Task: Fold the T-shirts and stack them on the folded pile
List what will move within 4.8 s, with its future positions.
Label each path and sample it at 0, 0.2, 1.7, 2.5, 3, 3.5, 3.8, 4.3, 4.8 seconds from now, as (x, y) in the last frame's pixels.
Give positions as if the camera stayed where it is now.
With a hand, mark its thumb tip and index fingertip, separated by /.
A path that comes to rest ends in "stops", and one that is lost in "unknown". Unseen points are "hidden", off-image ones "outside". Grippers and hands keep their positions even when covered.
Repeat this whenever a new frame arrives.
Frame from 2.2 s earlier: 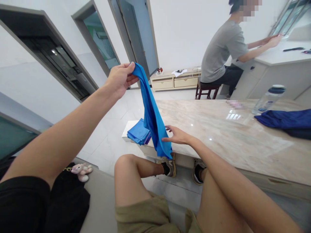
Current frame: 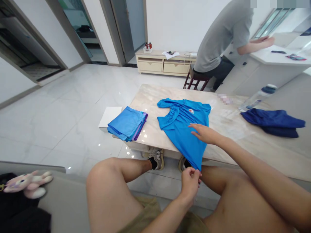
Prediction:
bright blue T-shirt with white print: (185, 124) (187, 124) (187, 133) outside (192, 148) outside (208, 83) (195, 131) (192, 146)
left hand: (204, 167)/(200, 175) (200, 166)/(196, 169) (140, 127)/(136, 128) unknown
right hand: (192, 133)/(187, 127) (191, 141)/(189, 134) (192, 160)/(189, 156) (283, 193)/(267, 174) outside unknown

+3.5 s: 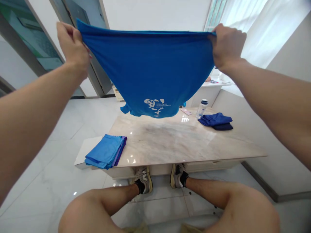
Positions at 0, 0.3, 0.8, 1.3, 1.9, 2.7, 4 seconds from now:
bright blue T-shirt with white print: (152, 72) (158, 108) (167, 141) (169, 155) (172, 157) (170, 152) (162, 140)
left hand: (71, 32)/(78, 36) (112, 106)/(112, 108) (127, 161)/(127, 164) unknown
right hand: (211, 27)/(216, 37) (199, 103)/(201, 102) (197, 163)/(200, 165) (194, 165)/(195, 166) (193, 145)/(193, 141) (193, 133)/(193, 134) (196, 157)/(198, 163)

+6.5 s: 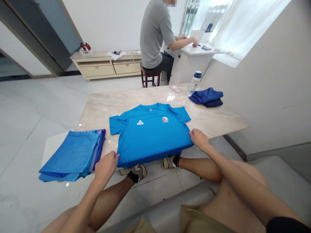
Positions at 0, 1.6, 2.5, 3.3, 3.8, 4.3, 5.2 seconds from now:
left hand: (118, 156)/(115, 160) (151, 134)/(146, 135) (137, 135)/(133, 138) (113, 131)/(106, 133) (115, 126)/(114, 127) (143, 124)/(144, 122) (140, 117)/(137, 116)

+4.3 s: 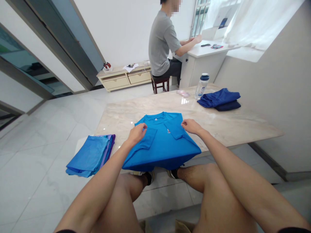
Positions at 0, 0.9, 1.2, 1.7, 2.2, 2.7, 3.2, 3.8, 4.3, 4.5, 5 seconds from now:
bright blue T-shirt with white print: (160, 142) (160, 142) (160, 142) (158, 132) (157, 133) (155, 134) (155, 135) (154, 134) (154, 135) (154, 135) (150, 139)
left hand: (145, 130)/(147, 128) (145, 123)/(143, 122) (141, 129)/(141, 122) (132, 99)/(130, 99) (128, 126)/(129, 126) (136, 145)/(139, 143) (132, 151)/(136, 154) (167, 138)/(170, 138) (193, 136)/(186, 136) (187, 135)/(184, 134) (181, 145)/(180, 148)
right hand: (182, 125)/(181, 126) (176, 120)/(179, 117) (178, 120)/(179, 117) (172, 88)/(174, 89) (186, 116)/(183, 117) (182, 138)/(178, 138) (187, 141)/(184, 144) (188, 125)/(188, 125) (186, 130)/(186, 132) (187, 128)/(186, 131) (179, 124)/(183, 127)

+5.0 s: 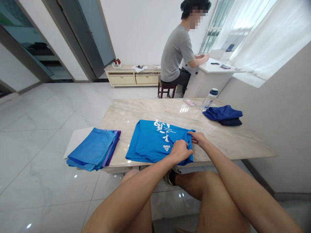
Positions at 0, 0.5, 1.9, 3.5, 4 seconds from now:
bright blue T-shirt with white print: (159, 140) (154, 141) (144, 143) (144, 145) (146, 140)
left hand: (190, 151)/(189, 154) (179, 156)/(179, 159) (130, 149)/(129, 154) (140, 136)/(135, 139) (136, 130)/(133, 131)
right hand: (186, 131)/(189, 134) (180, 123)/(182, 124) (138, 118)/(139, 120) (153, 144)/(159, 148) (163, 133)/(165, 132)

